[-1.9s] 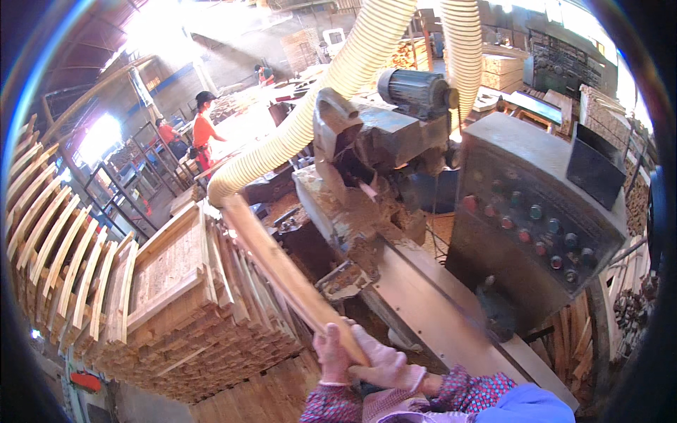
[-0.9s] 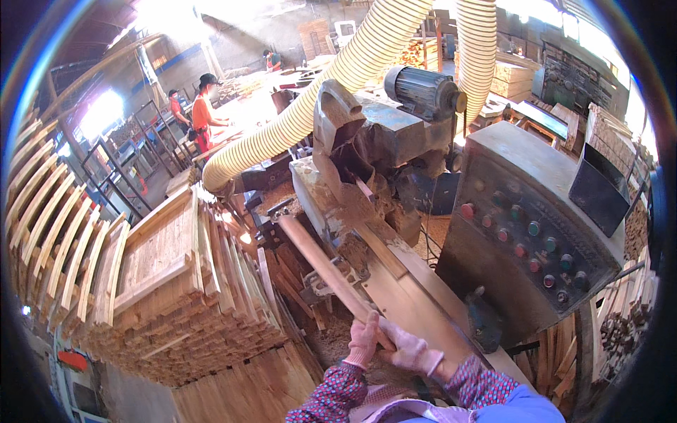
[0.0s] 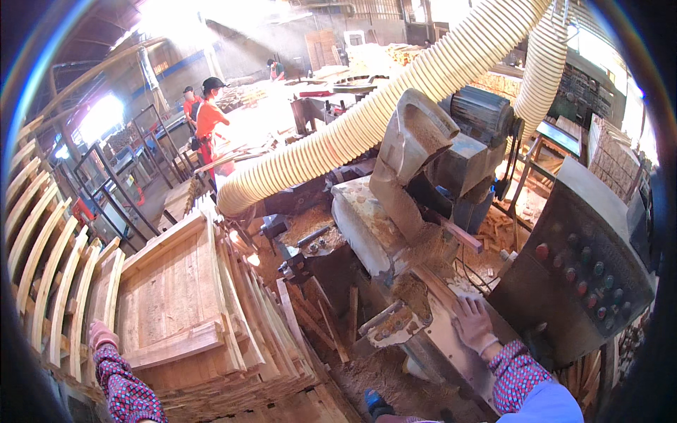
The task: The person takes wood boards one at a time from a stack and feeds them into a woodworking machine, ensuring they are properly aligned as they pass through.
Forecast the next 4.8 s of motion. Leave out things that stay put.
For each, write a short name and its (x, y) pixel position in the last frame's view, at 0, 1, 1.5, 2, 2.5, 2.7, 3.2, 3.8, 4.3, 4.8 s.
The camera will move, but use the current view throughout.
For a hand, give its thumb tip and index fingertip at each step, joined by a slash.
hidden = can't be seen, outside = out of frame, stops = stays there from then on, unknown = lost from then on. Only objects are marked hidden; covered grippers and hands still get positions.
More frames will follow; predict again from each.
wood board: (112, 294) (517, 391) (465, 306) (451, 309) hidden hidden hidden hidden hidden hidden
wood board: (104, 292) (421, 362) (402, 348) (495, 365) (445, 289) (426, 281) hidden hidden hidden hidden
wood board: hidden hidden hidden hidden (105, 308) (103, 311) (308, 396) (481, 345) (446, 300) hidden
wood board: hidden hidden hidden hidden (98, 306) (95, 310) (284, 387) (393, 371) (403, 347) (466, 331)
left hand: (110, 341)/(95, 324) (439, 381)/(438, 378) (419, 368)/(422, 364) (323, 396)/(297, 379) (108, 340)/(94, 324) (104, 346)/(95, 337) (339, 418)/(331, 400) (409, 391)/(414, 389) (443, 381)/(438, 372) (184, 385)/(157, 365)
right hand: (454, 323)/(457, 305) (502, 420)/(511, 397) (448, 322)/(449, 307) (504, 405)/(513, 383) (463, 310)/(460, 294) (443, 336)/(435, 323) outside/(392, 394) (495, 381)/(496, 364) (448, 402)/(452, 367) (494, 374)/(496, 356)

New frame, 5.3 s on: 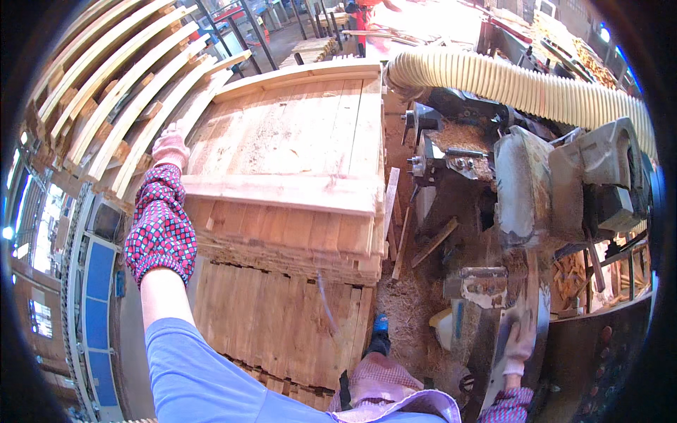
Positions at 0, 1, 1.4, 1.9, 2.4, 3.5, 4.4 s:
wood board: (193, 116) (493, 370) (519, 355) (535, 305) hidden hidden hidden
wood board: (184, 113) (467, 357) (473, 363) (479, 326) (522, 340) hidden hidden
wood board: (277, 190) (277, 190) (277, 190) (277, 190) (270, 157) (506, 395) (539, 335)
wood board: hidden hidden hidden hidden hidden (477, 369) (500, 350)
wood board: hidden hidden hidden hidden hidden (474, 370) (497, 353)
left hand: (182, 149)/(178, 122) (480, 389)/(478, 371) (479, 380)/(478, 367) (485, 357)/(479, 345) (268, 141)/(230, 139) (478, 395)/(471, 358) (493, 394)/(485, 359)
right hand: (517, 327)/(525, 312) outside/(486, 404) (495, 397)/(511, 384) (476, 388)/(498, 359) (500, 386)/(517, 371) outside (459, 417)/(482, 391)

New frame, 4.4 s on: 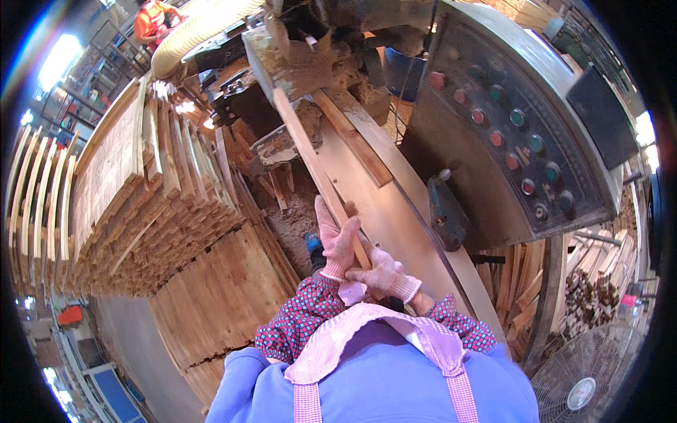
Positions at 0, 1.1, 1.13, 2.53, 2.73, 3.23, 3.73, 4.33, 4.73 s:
wood board: (324, 178) (349, 134) (346, 131) hidden hidden hidden hidden hidden hidden
wood board: (318, 182) (303, 205) (301, 205) (281, 231) (280, 232) (277, 215) (259, 194) (385, 190) (354, 126)
brush with pink handle: (310, 41) (310, 41) (310, 41) (372, 120) (394, 159) (352, 19) (323, 44) stops
left hand: (355, 220)/(321, 197) (326, 225)/(298, 205) (326, 225)/(298, 206) (308, 250)/(277, 233) (307, 251)/(275, 234) (308, 241)/(275, 222) (293, 213)/(264, 196) (115, 101)/(97, 108) (118, 101)/(112, 113)
right hand: (354, 268)/(357, 229) (350, 144)/(355, 150) (346, 142)/(351, 147) (374, 115)/(374, 120) (395, 154)/(398, 158) (366, 11)/(364, 11) (325, 180)/(303, 171) (409, 255)/(413, 233) (361, 149)/(363, 132)

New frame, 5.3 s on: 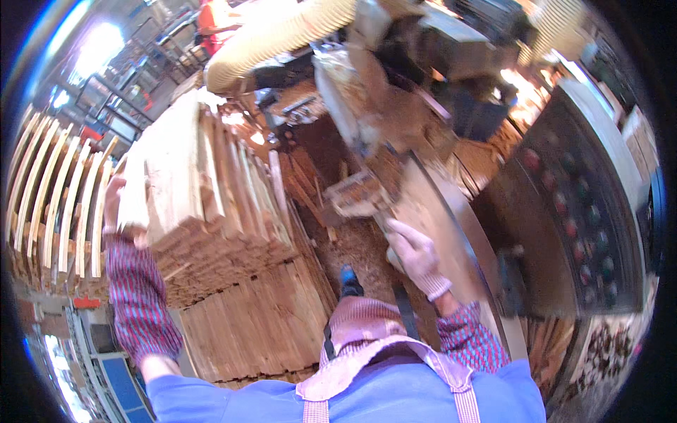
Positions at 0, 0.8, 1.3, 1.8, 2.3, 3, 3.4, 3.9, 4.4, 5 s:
wood board: (139, 185) (454, 243) (420, 181) hidden hidden hidden hidden hidden hidden hidden
wood board: (128, 188) (394, 276) (364, 238) (445, 218) (433, 179) hidden hidden hidden hidden hidden
wood board: hidden hidden hidden (197, 148) (232, 194) (454, 251) (431, 177) (419, 157) hidden hidden
wood board: hidden hidden hidden (186, 145) (219, 193) (388, 261) (360, 244) (463, 274) (418, 175) hidden
wood board: hidden hidden hidden hidden hidden hidden hidden hidden (173, 161) (403, 260)
wood board: hidden hidden hidden hidden hidden hidden hidden hidden (164, 157) (374, 261)
left hand: (134, 172)/(148, 167) (399, 295)/(392, 265) (405, 270)/(383, 243) (205, 155)/(183, 151) (239, 191)/(237, 190) (414, 291)/(407, 277) (391, 269)/(384, 256) (285, 191)/(269, 160) (180, 180)/(171, 176) (398, 281)/(386, 267)
right hand: (393, 238)/(392, 225) (464, 299)/(469, 281) (407, 310)/(405, 268) (460, 283)/(467, 261) (387, 239)/(390, 209) (465, 315)/(471, 295) (421, 200)/(417, 182) (467, 342)/(478, 322) (427, 202)/(425, 184) (425, 340)/(436, 305)

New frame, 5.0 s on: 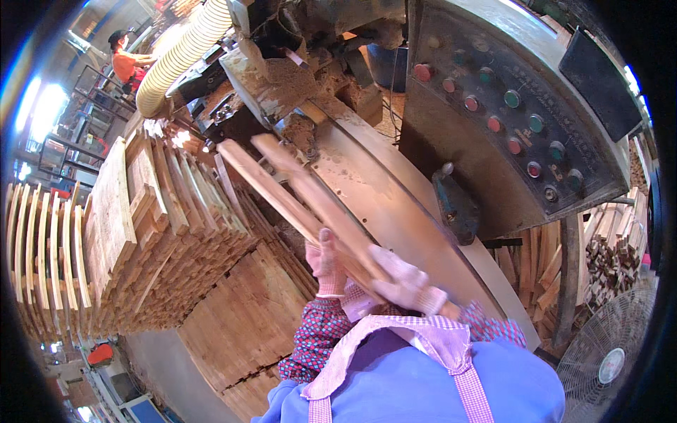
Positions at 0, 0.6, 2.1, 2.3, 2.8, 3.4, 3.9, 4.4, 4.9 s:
wood board: (328, 209) (343, 134) hidden hidden hidden hidden hidden hidden hidden
wood board: (298, 217) (295, 199) (316, 117) hidden hidden hidden hidden hidden hidden
wood board: hidden hidden (269, 184) (401, 211) (345, 133) hidden hidden hidden hidden
wood board: hidden hidden (247, 195) (313, 205) (288, 193) (391, 204) (324, 125) (313, 109) hidden
wood board: hidden hidden hidden hidden hidden hidden (118, 194) (288, 178) (355, 153)
wood board: hidden hidden hidden hidden hidden hidden (107, 193) (271, 185) (315, 201)
left hand: (326, 231)/(317, 222) (324, 216)/(319, 208) (298, 221)/(303, 208) (339, 224)/(339, 218) (321, 221)/(321, 217) (152, 188)/(126, 179) (128, 216)/(116, 214) (315, 215)/(319, 209) (341, 230)/(345, 228)
right hand: (376, 287)/(376, 247) (357, 161)/(354, 149) (334, 269)/(334, 226) (426, 284)/(431, 255) (347, 148)/(345, 131) (427, 269)/(432, 244) (341, 141)/(338, 125) (350, 267)/(351, 222) (381, 191)/(378, 173)

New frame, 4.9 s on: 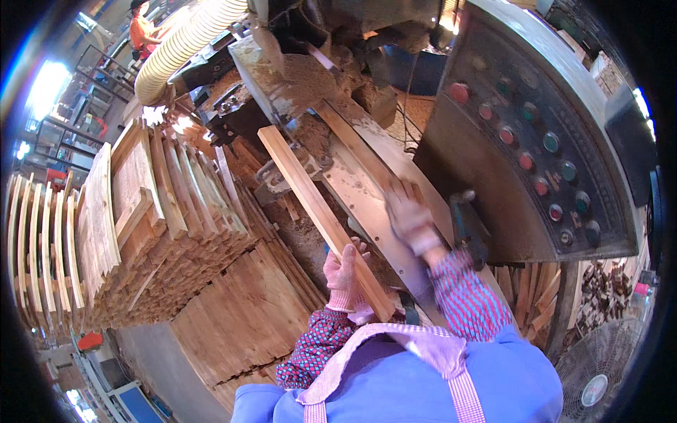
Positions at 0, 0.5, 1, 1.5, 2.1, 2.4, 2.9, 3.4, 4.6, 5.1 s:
wood board: (368, 164) (334, 128) hidden hidden hidden hidden hidden hidden hidden hidden
wood board: (326, 220) (352, 217) (358, 153) (333, 135) hidden hidden hidden hidden hidden hidden
wood board: hidden hidden (107, 201) (164, 204) (384, 189) (348, 143) (317, 112) hidden hidden hidden
wood board: hidden hidden (97, 203) (156, 216) (318, 218) (287, 209) (412, 218) (345, 131) hidden hidden
wood board: hidden hidden hidden hidden hidden hidden hidden (102, 207) (350, 147) (308, 123)
wood board: hidden hidden hidden hidden hidden hidden hidden (93, 210) (296, 205) (415, 220)
left hand: (348, 245)/(351, 241) (354, 254)/(343, 231) (114, 223)/(97, 215) (188, 223)/(191, 214) (348, 246)/(347, 240) (320, 229)/(320, 222) (135, 206)/(111, 201) (112, 233)/(104, 234) (325, 234)/(329, 228) (191, 230)/(164, 219)
right hand: (391, 204)/(390, 185) (395, 280)/(401, 245) (388, 193)/(389, 172) (296, 260)/(291, 211) (425, 253)/(423, 235) (363, 171)/(358, 154) (436, 291)/(442, 267) (353, 149)/(349, 130) (351, 170)/(353, 148) (439, 290)/(446, 267)

